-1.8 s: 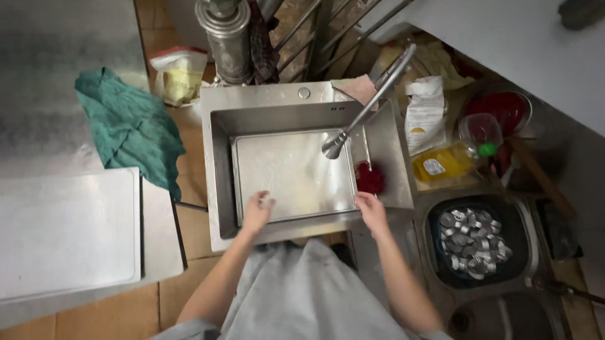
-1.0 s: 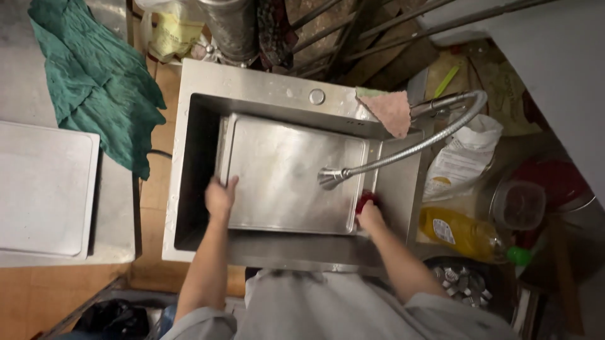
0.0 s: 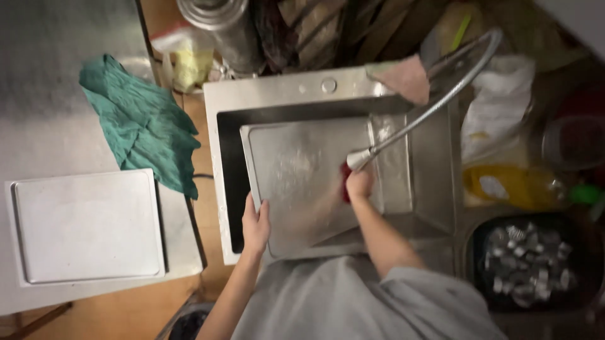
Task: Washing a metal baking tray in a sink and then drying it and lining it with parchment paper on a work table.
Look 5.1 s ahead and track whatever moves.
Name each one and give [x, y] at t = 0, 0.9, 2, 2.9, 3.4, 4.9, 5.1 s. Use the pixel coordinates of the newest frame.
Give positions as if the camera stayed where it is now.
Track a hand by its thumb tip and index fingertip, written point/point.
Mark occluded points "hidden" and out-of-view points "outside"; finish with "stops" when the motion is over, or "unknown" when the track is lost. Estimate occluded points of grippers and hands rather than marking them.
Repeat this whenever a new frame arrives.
metal baking tray: [307, 185] [313, 184] [324, 176] [308, 180] [354, 179] [524, 240] [550, 290]
red mesh scrubber: [348, 181] [384, 194] [315, 141] hidden hidden [391, 188] [391, 188]
left hand: [265, 203]/[258, 190] [261, 193]/[258, 185] [271, 191]/[268, 192] [235, 194]/[230, 199] [310, 185]/[295, 172] [378, 183]/[372, 169] [430, 162]/[410, 131]
right hand: [346, 172]/[345, 177] [506, 52]/[483, 48] [293, 167]/[303, 140] [385, 170]/[390, 181] [417, 198]/[414, 194] outside outside

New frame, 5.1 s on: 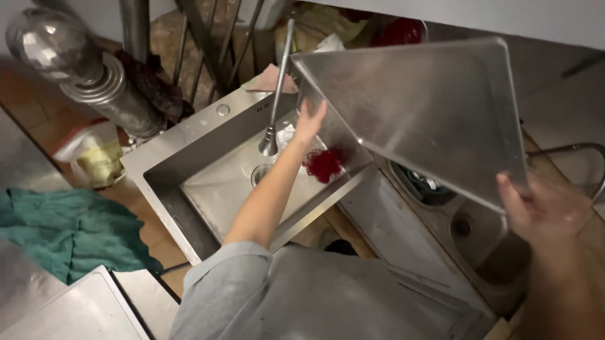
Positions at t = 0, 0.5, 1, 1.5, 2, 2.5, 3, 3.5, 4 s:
metal baking tray: [421, 113] [503, 122] outside outside outside outside hidden hidden hidden
metal baking tray: [76, 314] [76, 314] [76, 314] [76, 314] [76, 314] [76, 314] [76, 314] [76, 314] outside
left hand: [324, 102]/[304, 97] [359, 44]/[357, 42] outside outside outside outside outside [349, 199]/[345, 195] outside
right hand: [509, 179]/[525, 171] outside outside outside outside outside outside [397, 204]/[397, 201] [264, 219]/[262, 215]

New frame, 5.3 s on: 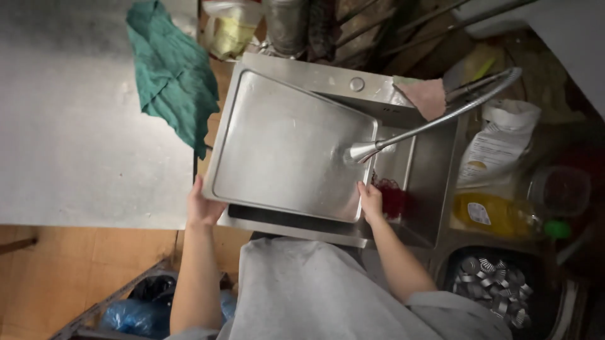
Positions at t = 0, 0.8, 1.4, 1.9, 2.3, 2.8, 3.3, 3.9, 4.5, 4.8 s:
metal baking tray: [293, 146] [316, 159] [348, 149] [338, 150] [359, 147] [361, 155] [350, 160] [354, 150] [348, 153] [346, 156]
red mesh scrubber: [389, 199] [381, 186] [359, 189] [349, 198] [314, 144] [322, 139] [400, 156] [311, 166] [346, 130] [354, 183]
left hand: [199, 176]/[219, 167] [256, 175]/[251, 174] [282, 155]/[278, 169] [273, 151]/[269, 168] [286, 153]/[288, 162] [288, 160]/[287, 170] [288, 164]/[283, 178] [281, 157]/[284, 165] [279, 154]/[278, 167] [278, 153]/[277, 164]
right hand: [360, 183]/[357, 188] [394, 179]/[388, 181] [348, 180]/[370, 184] [337, 188]/[360, 190] [289, 157]/[296, 132] [298, 149]/[307, 130] [385, 145]/[400, 138] [288, 192]/[290, 166] [324, 128]/[337, 111] [340, 169]/[355, 166]

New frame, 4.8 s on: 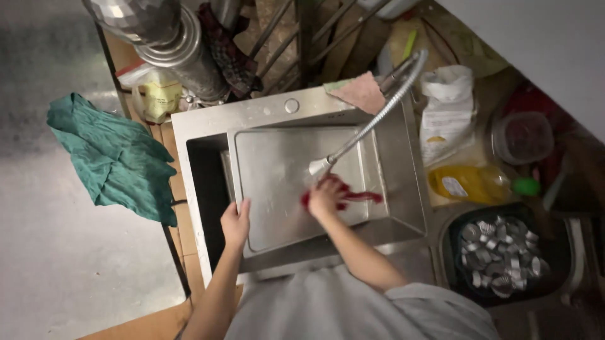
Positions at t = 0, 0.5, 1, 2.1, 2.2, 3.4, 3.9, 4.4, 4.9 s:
metal baking tray: [301, 187] [282, 195] [297, 210] [259, 217] [276, 201] [307, 195] [306, 193] [303, 192] [294, 193]
red mesh scrubber: [331, 195] [340, 175] [379, 171] [326, 186] [327, 188] [301, 151] [291, 156] [268, 168] [361, 184]
flexible chrome faucet: [380, 115] [383, 112] [407, 118] [381, 120] [385, 120] [380, 132] stops
left hand: [241, 200]/[245, 210] [238, 215]/[238, 215] [243, 223]/[233, 223] [188, 213]/[199, 207] [215, 191]/[221, 195] [247, 205]/[253, 214] [246, 204]/[252, 212] [242, 202]/[247, 205] [241, 200]/[248, 207]
right hand: [312, 187]/[326, 178] [342, 166]/[341, 161] [367, 168]/[377, 162] [315, 170]/[317, 163] [316, 172]/[318, 165] [278, 162]/[292, 140] [265, 161]/[275, 145] [246, 181]/[255, 156] [330, 175]/[359, 172]

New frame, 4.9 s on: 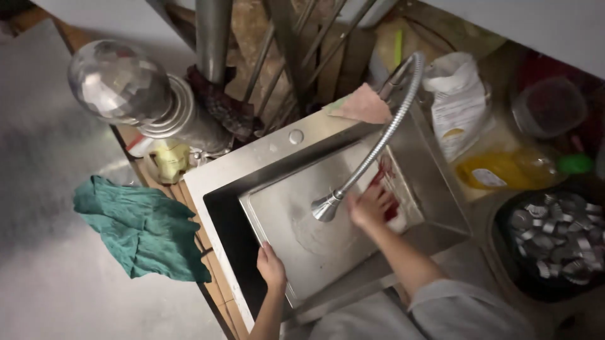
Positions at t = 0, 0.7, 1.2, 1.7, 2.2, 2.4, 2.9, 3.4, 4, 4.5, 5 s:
metal baking tray: [317, 222] [315, 215] [313, 218] [309, 215] [309, 211] [309, 214] [306, 212] [308, 211] [308, 209] [309, 209] [316, 211]
red mesh scrubber: [383, 196] [309, 219] [345, 244] [312, 234] [337, 230] [312, 233] [355, 215] [342, 237] [319, 246] [348, 230] [385, 190]
left hand: [265, 242]/[274, 246] [253, 233]/[265, 230] [251, 233]/[265, 227] [249, 234]/[263, 230] [249, 232]/[265, 232] [249, 232]/[263, 228] [257, 237]/[265, 233] [257, 239]/[267, 232] [256, 236]/[266, 230] [258, 237]/[269, 232] [258, 237]/[270, 241]
right hand: [349, 194]/[377, 183] [280, 244]/[286, 219] [297, 257]/[316, 221] [293, 273]/[297, 226] [300, 261]/[309, 221] [294, 268]/[300, 222] [328, 221]/[352, 203] [309, 243]/[340, 229] [289, 283]/[313, 244] [311, 224]/[346, 217] [354, 178]/[380, 175]

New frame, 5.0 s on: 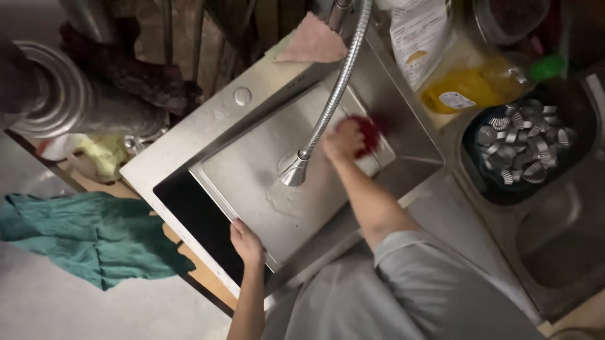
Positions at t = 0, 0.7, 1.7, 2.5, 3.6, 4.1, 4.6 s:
red mesh scrubber: [360, 135] [333, 129] [365, 171] [241, 153] [299, 182] [302, 178] [302, 172]
left hand: [235, 218]/[249, 218] [232, 222]/[243, 219] [225, 223]/[240, 218] [235, 215]/[257, 217] [238, 211]/[253, 204] [240, 209]/[254, 203] [237, 209]/[249, 203]
right hand: [325, 129]/[352, 119] [305, 149]/[322, 122] [335, 162]/[360, 167] [222, 189]/[216, 164] [300, 224]/[281, 187] [302, 223]/[283, 180] [301, 217]/[288, 174]

